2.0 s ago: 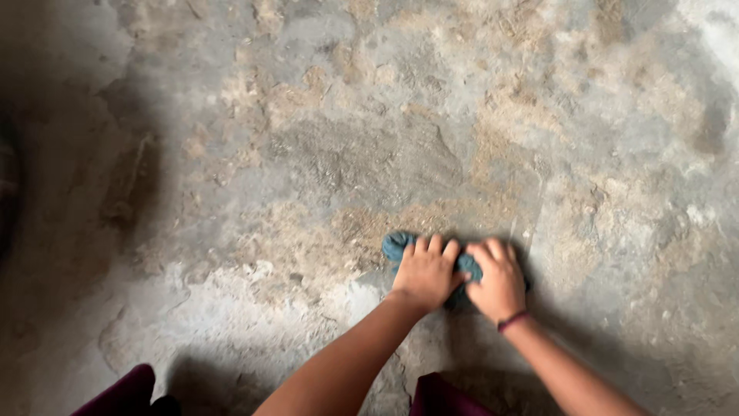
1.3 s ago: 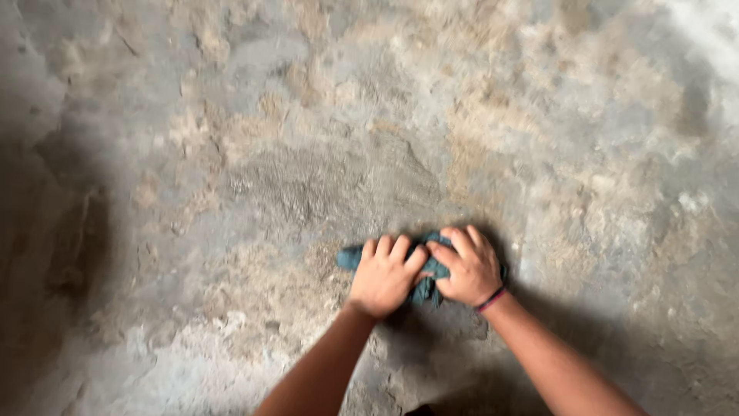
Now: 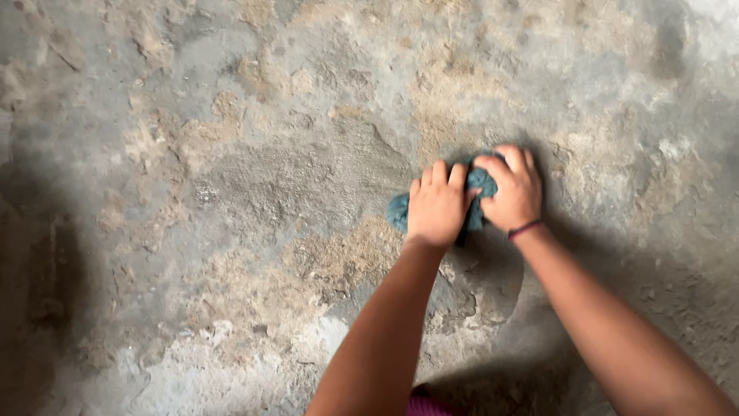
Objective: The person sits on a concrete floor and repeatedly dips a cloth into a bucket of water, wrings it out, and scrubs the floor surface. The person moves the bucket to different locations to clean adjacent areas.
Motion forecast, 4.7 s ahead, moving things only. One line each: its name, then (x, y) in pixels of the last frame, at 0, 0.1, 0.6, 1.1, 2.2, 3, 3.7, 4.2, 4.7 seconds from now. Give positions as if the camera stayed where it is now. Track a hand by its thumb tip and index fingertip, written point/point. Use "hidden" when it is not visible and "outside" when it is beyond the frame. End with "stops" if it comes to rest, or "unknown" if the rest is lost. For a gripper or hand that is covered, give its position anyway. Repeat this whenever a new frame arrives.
blue-green cloth: (468, 199) (458, 218) (403, 263) (402, 202) (361, 171) (372, 298) outside outside outside
left hand: (478, 191)/(462, 169) (466, 219)/(450, 194) (407, 268)/(390, 245) (406, 194)/(386, 175) (363, 161)/(344, 148) (383, 306)/(372, 277) outside outside outside
right hand: (480, 186)/(477, 165) (473, 213)/(466, 191) (413, 255)/(403, 237) (415, 191)/(402, 168) (372, 166)/(360, 141) (390, 302)/(386, 267) outside outside outside

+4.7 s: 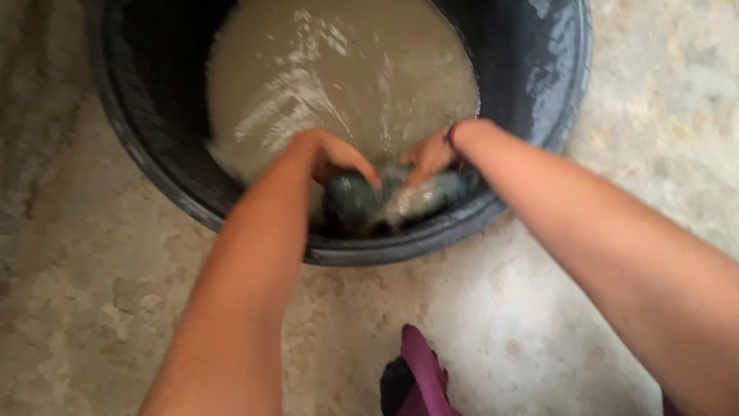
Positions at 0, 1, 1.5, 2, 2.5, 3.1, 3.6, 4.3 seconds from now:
blue-green cloth: (387, 194) (409, 163) (401, 262) (442, 297) outside outside outside outside
large black bucket: (341, 87) (321, 93) (319, 130) (451, 158) outside outside outside hidden
left hand: (378, 184)/(379, 191) (388, 197)/(387, 145) (377, 280)/(384, 241) (429, 300)/(425, 272) outside outside outside outside
right hand: (409, 190)/(407, 176) (435, 189)/(396, 147) (421, 278)/(402, 261) (489, 320)/(469, 289) outside outside outside outside

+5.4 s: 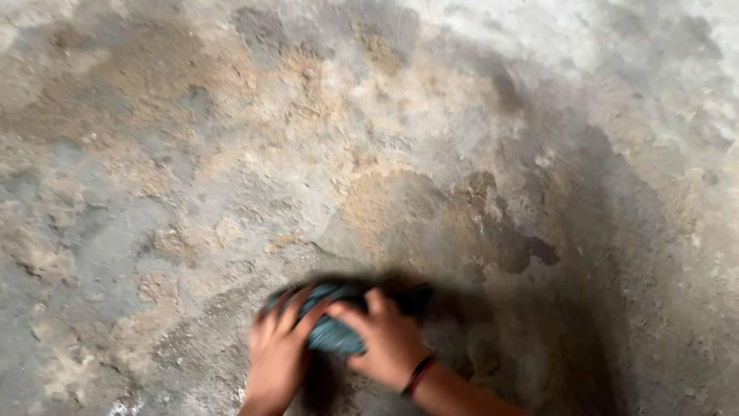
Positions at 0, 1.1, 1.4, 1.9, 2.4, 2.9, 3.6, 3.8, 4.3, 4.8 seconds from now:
blue-green cloth: (335, 318) (517, 316) (496, 340) (565, 242) (538, 184) (549, 262) (599, 324) (610, 223) (595, 228) (629, 394)
left hand: (306, 335)/(330, 290) (508, 323)/(510, 301) (491, 360)/(492, 331) (559, 262)/(551, 221) (538, 202)/(526, 167) (556, 283)/(544, 247) (580, 335)/(587, 312) (585, 225)/(598, 203) (572, 230)/(576, 206) (605, 402)/(600, 376)
right hand: (354, 354)/(334, 303) (536, 322)/(525, 294) (515, 349)/(506, 317) (582, 250)/(561, 226) (551, 206)/(536, 167) (563, 269)/(545, 244) (611, 349)/(614, 317) (614, 240)/(622, 212) (608, 246)/(605, 217) (657, 414)/(640, 375)

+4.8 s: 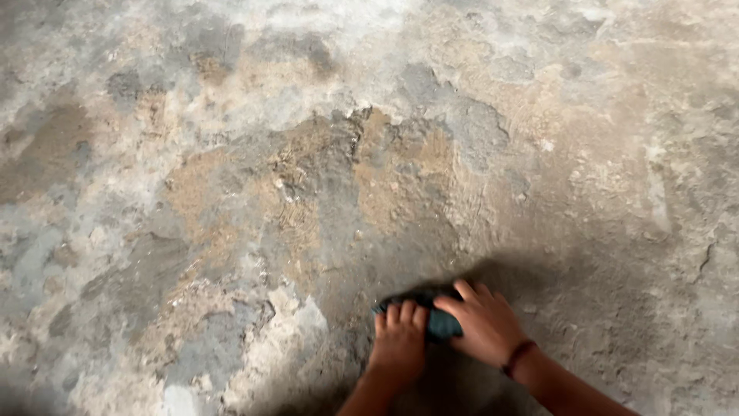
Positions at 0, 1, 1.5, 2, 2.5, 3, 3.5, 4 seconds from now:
blue-green cloth: (436, 321) (449, 166) (454, 324) (522, 271) (343, 187) (336, 265) (424, 335) (167, 299)
left hand: (420, 334)/(419, 310) (436, 173)/(431, 148) (434, 329)/(435, 299) (508, 255)/(523, 230) (315, 196)/(318, 170) (328, 301)/(310, 277) (408, 364)/(401, 322) (155, 331)/(157, 281)
right hand: (453, 336)/(436, 299) (447, 180)/(454, 145) (468, 345)/(461, 297) (524, 276)/(540, 238) (338, 197)/(332, 171) (342, 276)/(325, 264) (428, 353)/(403, 315) (181, 325)/(160, 276)

